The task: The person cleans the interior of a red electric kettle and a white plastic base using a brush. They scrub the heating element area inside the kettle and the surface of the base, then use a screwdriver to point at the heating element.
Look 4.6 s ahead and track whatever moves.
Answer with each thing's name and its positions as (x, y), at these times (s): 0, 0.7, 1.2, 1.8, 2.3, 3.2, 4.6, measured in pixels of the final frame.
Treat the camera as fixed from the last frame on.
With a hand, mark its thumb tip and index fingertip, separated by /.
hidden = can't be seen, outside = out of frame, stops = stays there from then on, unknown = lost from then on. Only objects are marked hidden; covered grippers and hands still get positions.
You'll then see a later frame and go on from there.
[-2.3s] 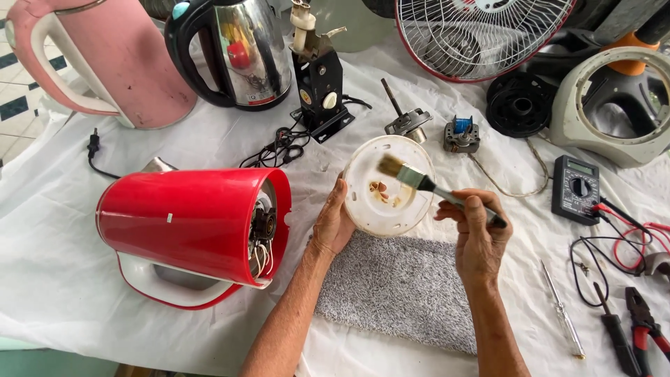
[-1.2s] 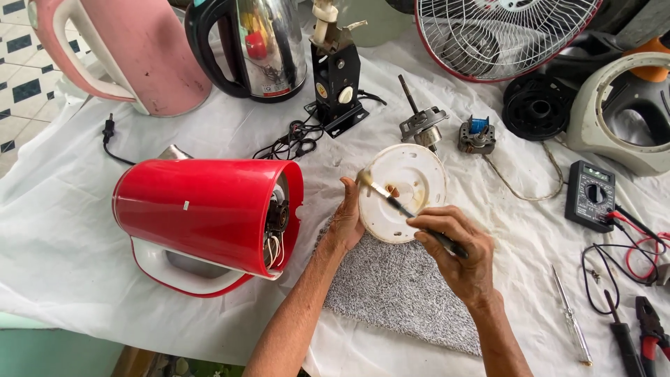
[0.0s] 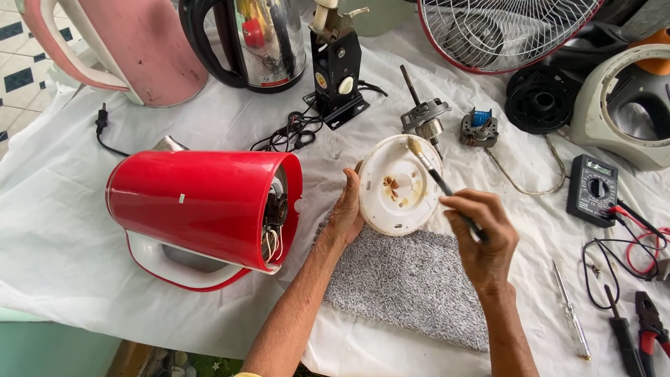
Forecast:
round white plastic base cover: (400, 185) (397, 179) (395, 176) (407, 188) (407, 184) (442, 207) (474, 193)
paintbrush with black handle: (444, 186) (446, 202) (460, 233) (447, 192) (495, 180) (553, 193) (533, 189)
left hand: (348, 164)/(368, 149) (347, 162)/(368, 149) (344, 164)/(362, 152) (351, 162)/(374, 153) (346, 160)/(374, 150) (394, 181)/(405, 168) (213, 288)/(204, 278)
right hand: (448, 209)/(446, 200) (441, 229)/(434, 216) (475, 236)/(465, 234) (452, 202)/(444, 196) (500, 190)/(493, 183) (553, 198)/(547, 191) (532, 201)/(524, 192)

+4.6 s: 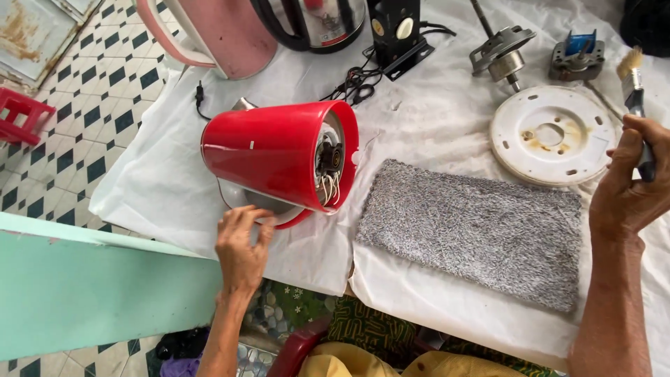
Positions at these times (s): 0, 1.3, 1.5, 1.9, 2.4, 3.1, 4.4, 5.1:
red electric kettle: (281, 154) (390, 132) (395, 137) (378, 127) (377, 125) (381, 129) (377, 131) (376, 132)
paintbrush with black handle: (639, 115) (600, 113) (604, 123) (578, 136) (513, 160) (533, 128) (559, 140) (601, 119)
left hand: (275, 221)/(268, 214) (383, 196)/(371, 199) (391, 197)/(380, 198) (378, 190)/(364, 195) (379, 187)/(363, 192) (381, 188)/(368, 194) (374, 192)/(368, 190) (371, 192)/(365, 192)
right hand: (636, 131)/(626, 122) (594, 129)/(588, 120) (623, 129)/(603, 127) (650, 135)/(601, 139) (537, 160)/(512, 164) (558, 147)/(541, 134) (615, 143)/(578, 146) (623, 130)/(599, 124)

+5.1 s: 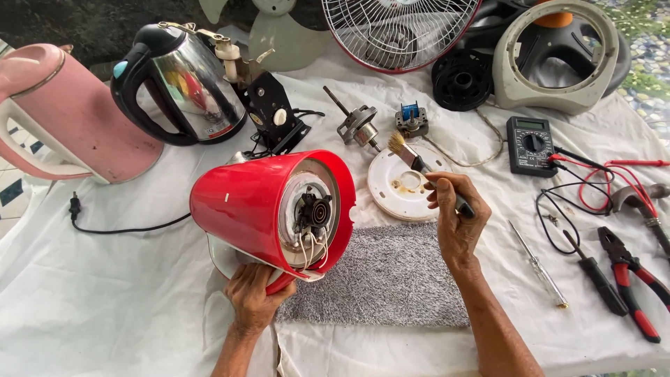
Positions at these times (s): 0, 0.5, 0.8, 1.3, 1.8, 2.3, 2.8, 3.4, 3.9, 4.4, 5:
paintbrush with black handle: (429, 174) (421, 178) (401, 190) (374, 199) (365, 206) (365, 209) (366, 208) (363, 207) (362, 209) (363, 210) (408, 184)
left hand: (281, 270)/(274, 272) (281, 270)/(274, 274) (282, 270)/(275, 271) (281, 270)/(271, 276) (293, 266)/(274, 271) (291, 265)/(276, 268) (296, 265)/(280, 266) stops
right hand: (443, 181)/(431, 177) (426, 189)/(419, 183) (401, 197)/(397, 191) (372, 219)/(366, 205) (370, 226)/(358, 212) (372, 229)/(358, 217) (371, 227)/(359, 215) (369, 227)/(358, 215) (368, 229)/(357, 217) (368, 229)/(356, 216) (435, 183)/(420, 182)

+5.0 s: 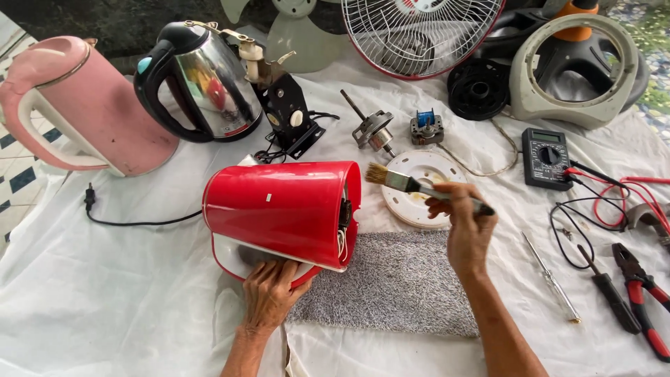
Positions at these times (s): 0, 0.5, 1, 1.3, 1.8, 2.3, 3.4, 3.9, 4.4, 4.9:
red electric kettle: (283, 214) (284, 216) (286, 217) (269, 212) (274, 212) (276, 211) (272, 209) (256, 206) (265, 208) (268, 209)
paintbrush with black handle: (427, 191) (407, 206) (423, 184) (395, 194) (375, 203) (342, 221) (368, 207) (358, 218) stops
left hand: (311, 269)/(294, 263) (312, 272)/(295, 261) (311, 273)/(290, 270) (288, 271)/(276, 269) (296, 273)/(275, 263) (297, 275)/(274, 263) (292, 274)/(271, 268) (275, 271)/(254, 274) (279, 273)/(258, 271) (288, 273)/(262, 266)
right hand: (455, 191)/(439, 190) (440, 204)/(425, 203) (455, 182)/(440, 185) (432, 187)/(416, 191) (388, 200)/(381, 202) (353, 248)/(337, 230) (370, 230)/(363, 215) (374, 245)/(351, 231) stops

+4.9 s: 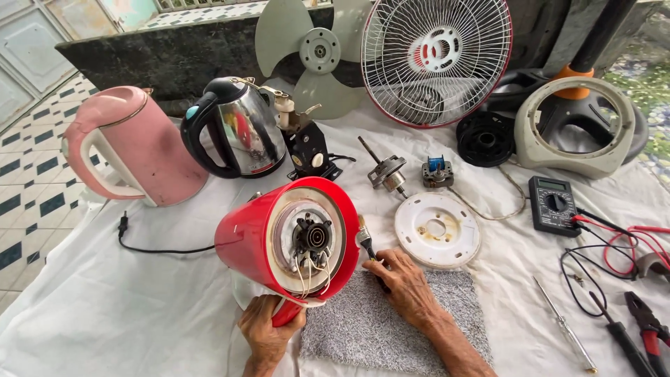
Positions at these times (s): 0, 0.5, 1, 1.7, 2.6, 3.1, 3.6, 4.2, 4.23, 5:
red electric kettle: (289, 240) (287, 239) (292, 244) (295, 249) (293, 247) (297, 252) stops
paintbrush with black handle: (371, 251) (370, 252) (378, 263) (382, 266) (383, 268) (387, 265) (457, 232) (404, 255) (403, 256) (408, 247)
left hand: (304, 303)/(280, 294) (307, 305)/(277, 299) (316, 311)/(286, 294) (320, 309)/(299, 298) (324, 311)/(299, 301) (313, 314)/(292, 307) (315, 314)/(298, 310) (314, 306)/(298, 316) (314, 306)/(298, 316) (314, 312)/(299, 310)
right hand: (384, 279)/(365, 263) (387, 282)/(365, 262) (369, 266)/(364, 251) (370, 266)/(365, 252) (369, 268)/(364, 252) (373, 268)/(368, 253) (492, 225)/(471, 231) (417, 263)/(406, 255) (414, 265)/(403, 257) (442, 251)/(426, 249)

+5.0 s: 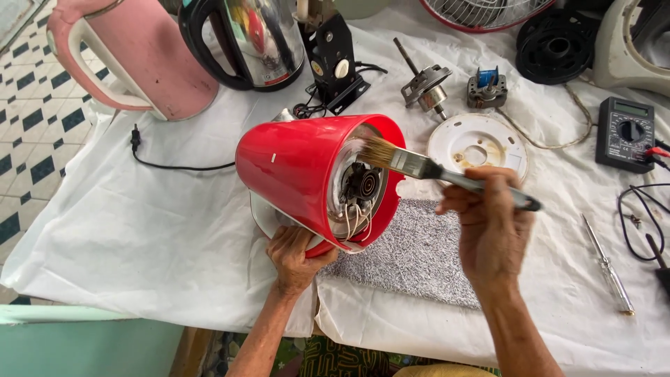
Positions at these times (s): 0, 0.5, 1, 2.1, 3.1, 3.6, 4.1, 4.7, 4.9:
paintbrush with black handle: (445, 175) (416, 180) (437, 211) (443, 205) (444, 241) stops
right hand: (492, 179)/(472, 177) (439, 188)/(420, 179) (446, 224)/(435, 213) (456, 218)/(446, 209) unknown

